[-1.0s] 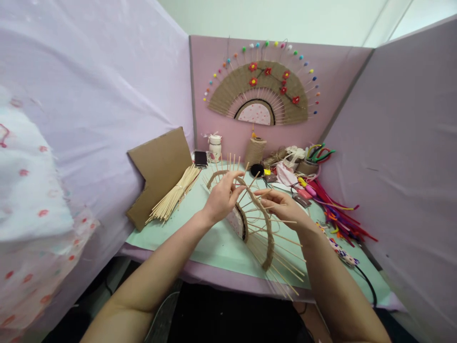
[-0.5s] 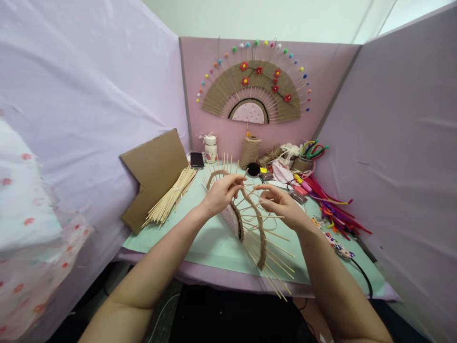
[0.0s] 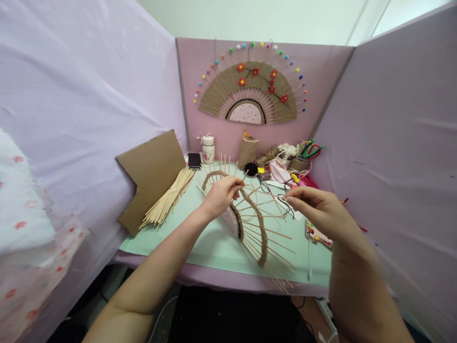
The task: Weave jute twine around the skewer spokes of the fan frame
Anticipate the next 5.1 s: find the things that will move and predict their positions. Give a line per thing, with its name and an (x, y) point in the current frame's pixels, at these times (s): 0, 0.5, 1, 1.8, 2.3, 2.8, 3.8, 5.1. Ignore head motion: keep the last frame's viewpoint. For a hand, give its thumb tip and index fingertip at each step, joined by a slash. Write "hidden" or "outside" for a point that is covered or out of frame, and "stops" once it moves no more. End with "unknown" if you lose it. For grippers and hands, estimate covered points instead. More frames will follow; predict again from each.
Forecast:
skewer fan frame with pink half-circle base: (241, 213) (242, 212) (238, 199) (234, 199) (235, 199) (235, 200) (235, 200) (239, 195)
strand of jute twine: (273, 198) (271, 212) (263, 205) (258, 203) (263, 204) (264, 205) (263, 216) (256, 219)
left hand: (239, 187)/(243, 189) (238, 185)/(244, 187) (233, 175)/(236, 178) (239, 189)/(242, 173) (241, 188)/(244, 183) (247, 187)/(244, 185) (246, 186)/(246, 178) (263, 212)/(262, 214)
right hand: (285, 200)/(284, 202) (280, 209)/(280, 215) (260, 201)/(261, 207) (251, 200)/(252, 205) (263, 195)/(261, 199) (265, 197)/(264, 201) (261, 212)/(265, 220) (256, 219)/(256, 226)

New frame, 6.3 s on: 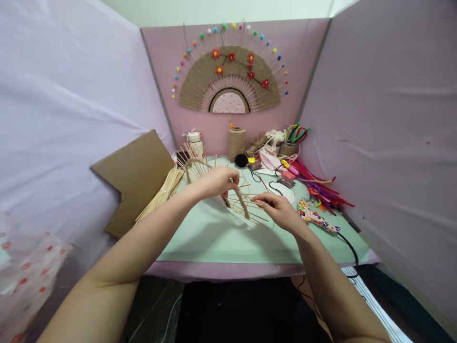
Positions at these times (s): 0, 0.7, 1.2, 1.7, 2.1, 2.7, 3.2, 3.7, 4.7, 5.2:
skewer fan frame with pink half-circle base: (221, 191) (224, 187) (223, 189) (219, 183) (217, 184) (223, 175) (222, 163) (221, 164) (223, 156) (220, 157)
strand of jute twine: (251, 201) (263, 203) (265, 201) (250, 205) (248, 208) (244, 202) (252, 199) (274, 197) (264, 209) (260, 209)
left hand: (235, 187)/(235, 188) (239, 181)/(238, 181) (237, 184)/(237, 184) (239, 187)/(244, 187) (237, 196)/(243, 180) (245, 159)/(236, 152) (244, 146)/(235, 140) (244, 148)/(235, 143) (243, 120)/(234, 126) (231, 186)/(223, 181)
right hand: (256, 201)/(251, 202) (271, 203)/(267, 206) (270, 200)/(270, 203) (248, 203)/(255, 209) (249, 207)/(251, 209) (272, 180)/(264, 179) (292, 160)/(277, 168) (299, 166)/(290, 169) (260, 176)/(256, 167) (260, 169)/(252, 167)

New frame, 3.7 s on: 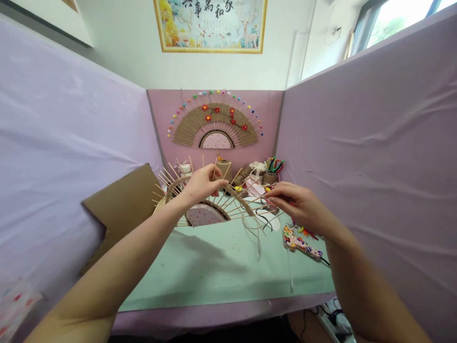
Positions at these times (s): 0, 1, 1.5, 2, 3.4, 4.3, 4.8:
skewer fan frame with pink half-circle base: (209, 196) (211, 189) (209, 189) (209, 186) (199, 188) (210, 198) (210, 204)
strand of jute twine: (253, 225) (249, 237) (247, 237) (248, 237) (245, 232) (249, 239) (249, 240)
left hand: (228, 183)/(220, 178) (226, 161)/(219, 165) (219, 216)/(212, 212) (213, 206)/(213, 206) (203, 207)/(202, 208) (210, 214)/(210, 213) (217, 214)/(224, 217)
right hand: (270, 197)/(265, 200) (243, 206)/(240, 198) (244, 199)/(238, 197) (247, 203)/(241, 201) (243, 220)/(243, 221) (241, 218)/(242, 216) (240, 222)/(239, 215)

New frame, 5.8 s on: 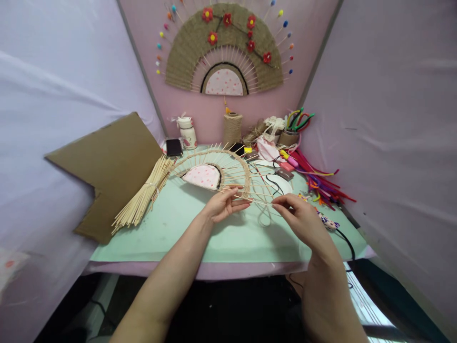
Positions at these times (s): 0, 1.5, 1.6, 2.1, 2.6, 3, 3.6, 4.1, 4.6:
skewer fan frame with pink half-circle base: (209, 170) (213, 176) (214, 176) (219, 175) (217, 177) (218, 181) (217, 181) (218, 182) (222, 184)
strand of jute twine: (265, 210) (269, 196) (271, 195) (275, 190) (260, 188) (259, 191) (268, 191) (271, 188) (264, 188)
left hand: (239, 189)/(242, 186) (240, 200)/(241, 197) (240, 200)/(241, 197) (240, 201)/(240, 197) (240, 204)/(241, 198) (241, 200)/(247, 189) (239, 209)/(242, 193) (239, 211)/(243, 195) (243, 217)/(250, 199)
right hand: (273, 203)/(272, 205) (273, 191)/(271, 193) (277, 189)/(276, 191) (279, 183)/(278, 185) (255, 181)/(254, 184) (255, 184)/(253, 187) (271, 185)/(273, 191) (276, 181)/(277, 185) (260, 183)/(260, 188)

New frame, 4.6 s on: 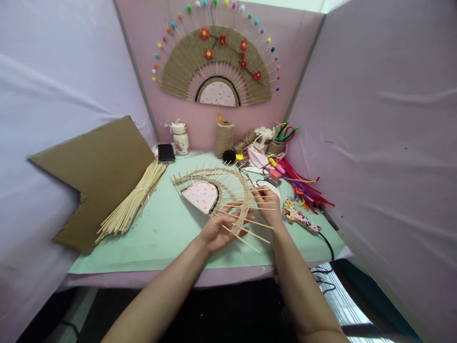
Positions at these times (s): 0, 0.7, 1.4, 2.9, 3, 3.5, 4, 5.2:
skewer fan frame with pink half-circle base: (216, 190) (216, 192) (216, 196) (202, 219) (200, 220) (194, 218) (193, 223) (188, 217)
strand of jute twine: (255, 193) (254, 197) (262, 193) (238, 208) (237, 209) (235, 214) (230, 215) (224, 216)
left hand: (236, 221)/(242, 204) (233, 225)/(239, 200) (229, 233)/(235, 205) (186, 273)/(208, 236) (182, 277)/(206, 240) (174, 286)/(200, 249) (164, 272)/(195, 245) (200, 234)/(209, 231)
right hand: (251, 189)/(251, 193) (252, 191)/(256, 201) (265, 186)/(265, 189) (240, 216)/(231, 211) (235, 221)/(228, 216) (228, 229)/(230, 231) (224, 232)/(221, 229) (210, 235)/(211, 234)

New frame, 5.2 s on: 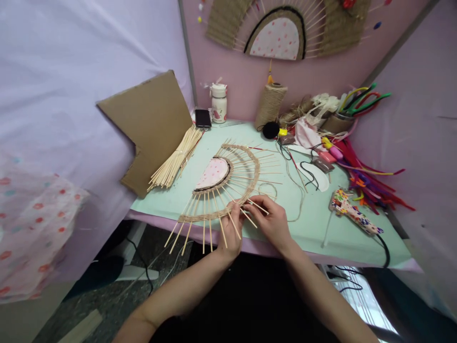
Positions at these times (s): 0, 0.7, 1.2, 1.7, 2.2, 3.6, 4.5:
strand of jute twine: (265, 190) (266, 204) (264, 198) (257, 194) (257, 192) (258, 195) (259, 195)
left hand: (239, 202)/(246, 201) (238, 203)/(244, 205) (238, 202)/(241, 205) (236, 202)/(240, 204) (244, 207)/(242, 199) (246, 221)/(250, 210) (243, 208)/(246, 202)
right hand: (248, 206)/(247, 204) (272, 211)/(274, 214) (268, 192)/(270, 196) (254, 190)/(257, 202) (256, 189)/(259, 201) (258, 196)/(258, 199) (260, 196)/(257, 197)

